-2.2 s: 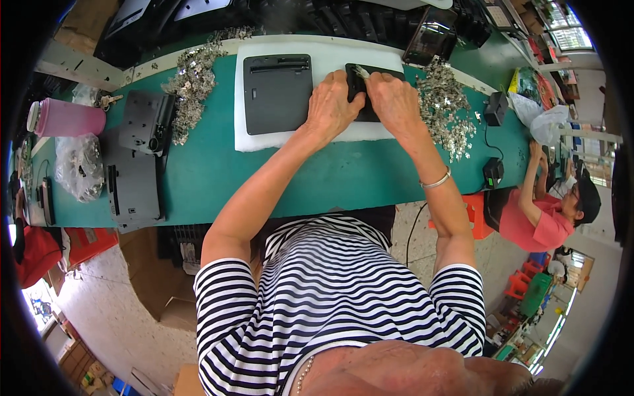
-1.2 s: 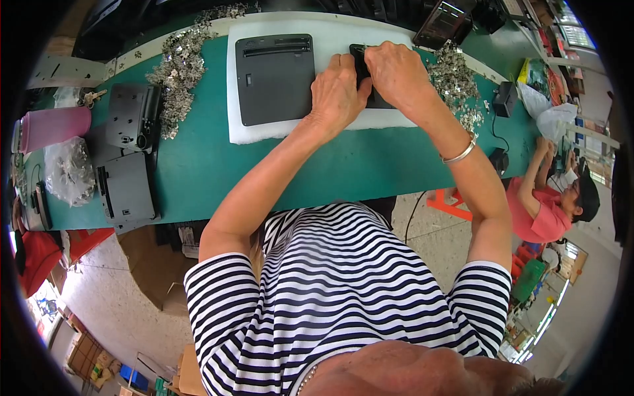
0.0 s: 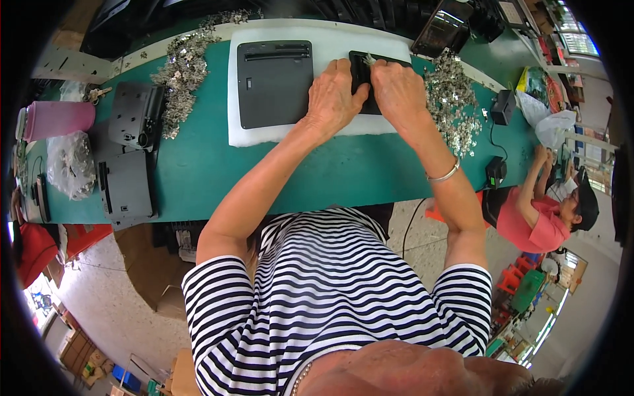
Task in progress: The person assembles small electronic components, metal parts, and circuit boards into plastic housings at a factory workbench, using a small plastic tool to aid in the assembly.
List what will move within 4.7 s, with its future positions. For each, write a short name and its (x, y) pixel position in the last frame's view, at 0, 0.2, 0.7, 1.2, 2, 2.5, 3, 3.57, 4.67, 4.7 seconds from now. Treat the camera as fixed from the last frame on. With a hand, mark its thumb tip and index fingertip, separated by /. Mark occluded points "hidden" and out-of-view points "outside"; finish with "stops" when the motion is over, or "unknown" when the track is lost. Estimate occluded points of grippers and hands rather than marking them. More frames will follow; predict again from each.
black plastic housing panel: (376, 84) (376, 83) (378, 84) (379, 86) (377, 85) (377, 85) (377, 85) (377, 86) (389, 100) (390, 101)
small tool wrapped in white tape: (371, 61) (372, 56) (377, 78) (388, 75) (366, 61) (365, 59) (368, 61) (365, 60) (429, 82) (429, 83)
left hand: (363, 89)/(345, 79) (365, 88)/(346, 80) (361, 88)/(344, 72) (360, 91)/(346, 72) (356, 91)/(344, 71) (361, 93)/(344, 75) (357, 93)/(345, 71) (360, 94)/(345, 74) (359, 95)/(362, 68) (359, 95)/(363, 68)
right hand: (380, 76)/(384, 79) (379, 71)/(381, 71) (382, 85)/(394, 94) (392, 83)/(402, 91) (371, 69)/(382, 76) (374, 77)/(379, 74) (370, 68)/(383, 75) (373, 77)/(378, 75) (413, 81)/(414, 84) (413, 84)/(413, 87)

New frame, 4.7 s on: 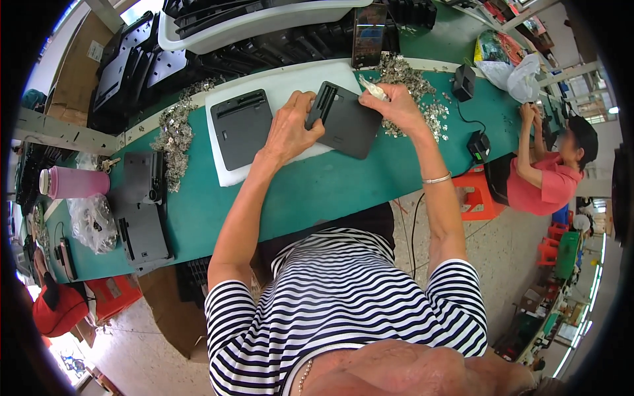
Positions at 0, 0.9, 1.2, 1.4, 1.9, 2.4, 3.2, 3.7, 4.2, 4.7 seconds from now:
black plastic housing panel: (346, 119) (331, 121) (331, 122) (330, 122) (331, 123) stops
small tool wrapped in white tape: (375, 90) (350, 100) (336, 97) (334, 93) (331, 95) (328, 96) (330, 95) (330, 95) (328, 97) (322, 94)
left hand: (317, 122)/(313, 99) (303, 106)/(301, 95) stops
right hand: (361, 96)/(364, 100) (350, 107)/(361, 106) (343, 100)/(354, 101) (340, 96)/(350, 94) (336, 98)/(348, 97) (337, 98)/(345, 97) (339, 97)/(349, 96) (337, 97)/(347, 96) (338, 98)/(345, 97) (340, 100)/(342, 100)

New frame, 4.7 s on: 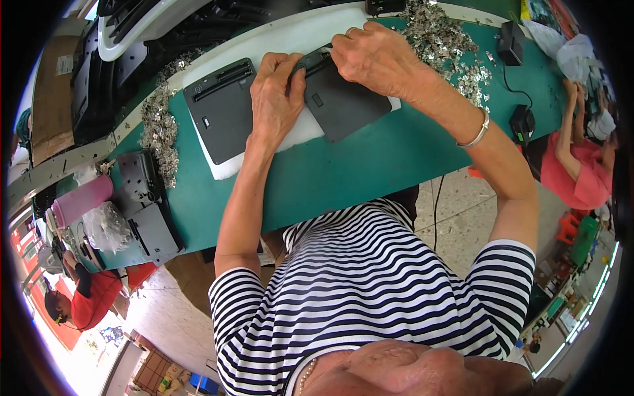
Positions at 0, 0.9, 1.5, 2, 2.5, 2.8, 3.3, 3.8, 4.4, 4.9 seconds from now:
black plastic housing panel: (343, 93) (336, 86) (324, 61) (339, 80) (338, 91) (345, 93) (350, 95) (339, 84) (368, 75) (352, 86)
small tool wrapped in white tape: (329, 50) (370, 57) (301, 99) (405, 71) (398, 75) (396, 75) (400, 77) (364, 121) (445, 88) (430, 80)
left hand: (300, 72)/(300, 57) (296, 66)/(296, 50) (248, 73)/(321, 78) (328, 81)/(331, 71) (333, 87)/(333, 74) (339, 92)/(338, 69) (346, 106)/(350, 57) (330, 86)/(309, 31) (335, 79)/(317, 30) (319, 74)/(319, 52)
right hand: (353, 57)/(356, 58) (356, 66)/(357, 66) (301, 105)/(313, 94) (391, 75)/(396, 74) (388, 81)/(394, 77) (389, 80)/(391, 76) (390, 86)/(394, 78) (343, 143)/(356, 103) (410, 93)/(413, 94) (415, 89)/(411, 90)

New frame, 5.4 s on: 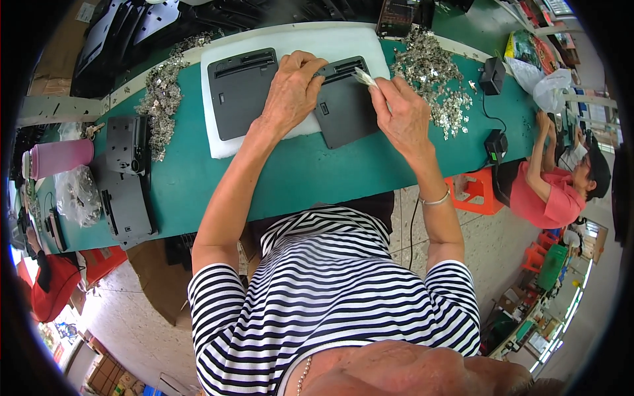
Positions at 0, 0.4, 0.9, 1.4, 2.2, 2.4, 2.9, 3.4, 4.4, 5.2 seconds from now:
black plastic housing panel: (345, 101) (346, 102) (343, 103) (342, 104) (341, 110) stops
small tool wrapped in white tape: (367, 79) (350, 70) (348, 69) (341, 70) (355, 71) (349, 74) (342, 75) stops
right hand: (371, 89)/(378, 88) (356, 74)/(369, 77) (354, 74)/(364, 73) (358, 75)/(363, 78) (363, 77)/(374, 78) (369, 82)/(370, 81) (356, 79)/(363, 80) (348, 81)/(360, 81) (351, 79)/(363, 79) (358, 83)/(364, 82)

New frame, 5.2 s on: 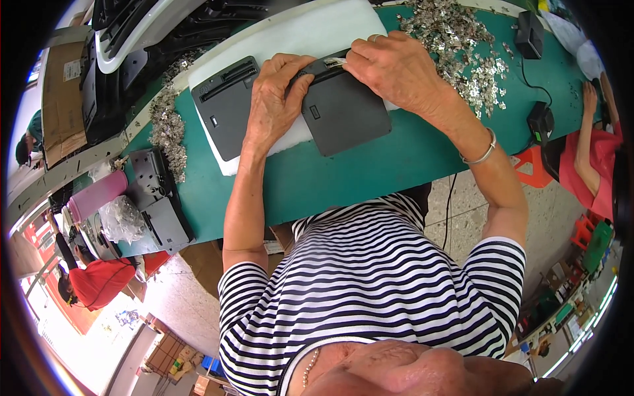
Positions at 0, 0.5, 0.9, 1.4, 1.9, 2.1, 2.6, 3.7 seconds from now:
small tool wrapped in white tape: (339, 61) (336, 60) (340, 56) (368, 62) (358, 76) (343, 81) (321, 77) (321, 78)
left hand: (311, 78)/(315, 62) (315, 77)/(320, 59) (317, 73)/(322, 55) (314, 71)/(318, 55) (292, 59)/(299, 41) (292, 64)/(300, 41) (299, 66)/(312, 53) (297, 69)/(311, 58)
right hand: (361, 67)/(368, 65) (364, 71)/(372, 72) (368, 66)/(372, 66) (374, 68)/(391, 70) (362, 84)/(382, 86) (348, 88)/(369, 90) (327, 82)/(345, 79) (332, 80)/(343, 78)

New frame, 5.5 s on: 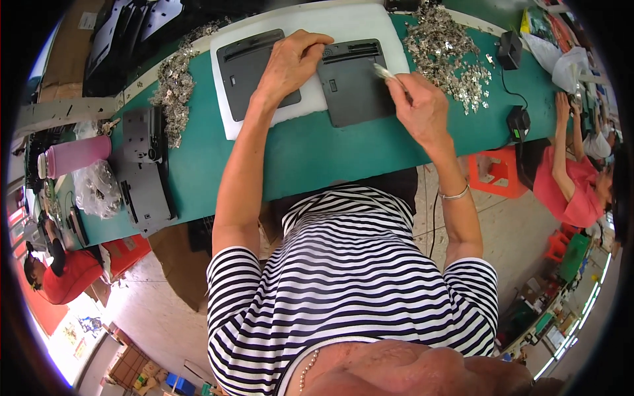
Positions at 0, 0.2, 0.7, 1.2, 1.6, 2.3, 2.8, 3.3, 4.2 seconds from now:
black plastic housing panel: (357, 83) (353, 83) (372, 57) (367, 52) (369, 55) (377, 78) (381, 82) (385, 76) (354, 60)
small tool wrapped in white tape: (385, 74) (384, 66) (415, 69) (350, 93) (421, 82) (410, 60) (409, 58) (400, 53) (411, 39)
left hand: (323, 48)/(330, 39) (331, 58)/(332, 44) (337, 42)/(335, 23) (345, 54)/(341, 14) (348, 61)/(351, 20) (371, 70)/(369, 30) (381, 80)/(377, 31) (372, 88)/(374, 28) (338, 57)/(326, 58)
right hand: (392, 79)/(399, 82) (384, 73)/(393, 77) (398, 73)/(407, 73) (353, 96)/(355, 82) (410, 83)/(418, 77) (395, 65)/(394, 65) (396, 65)/(392, 66) (390, 57)/(384, 63) (413, 48)/(417, 52)

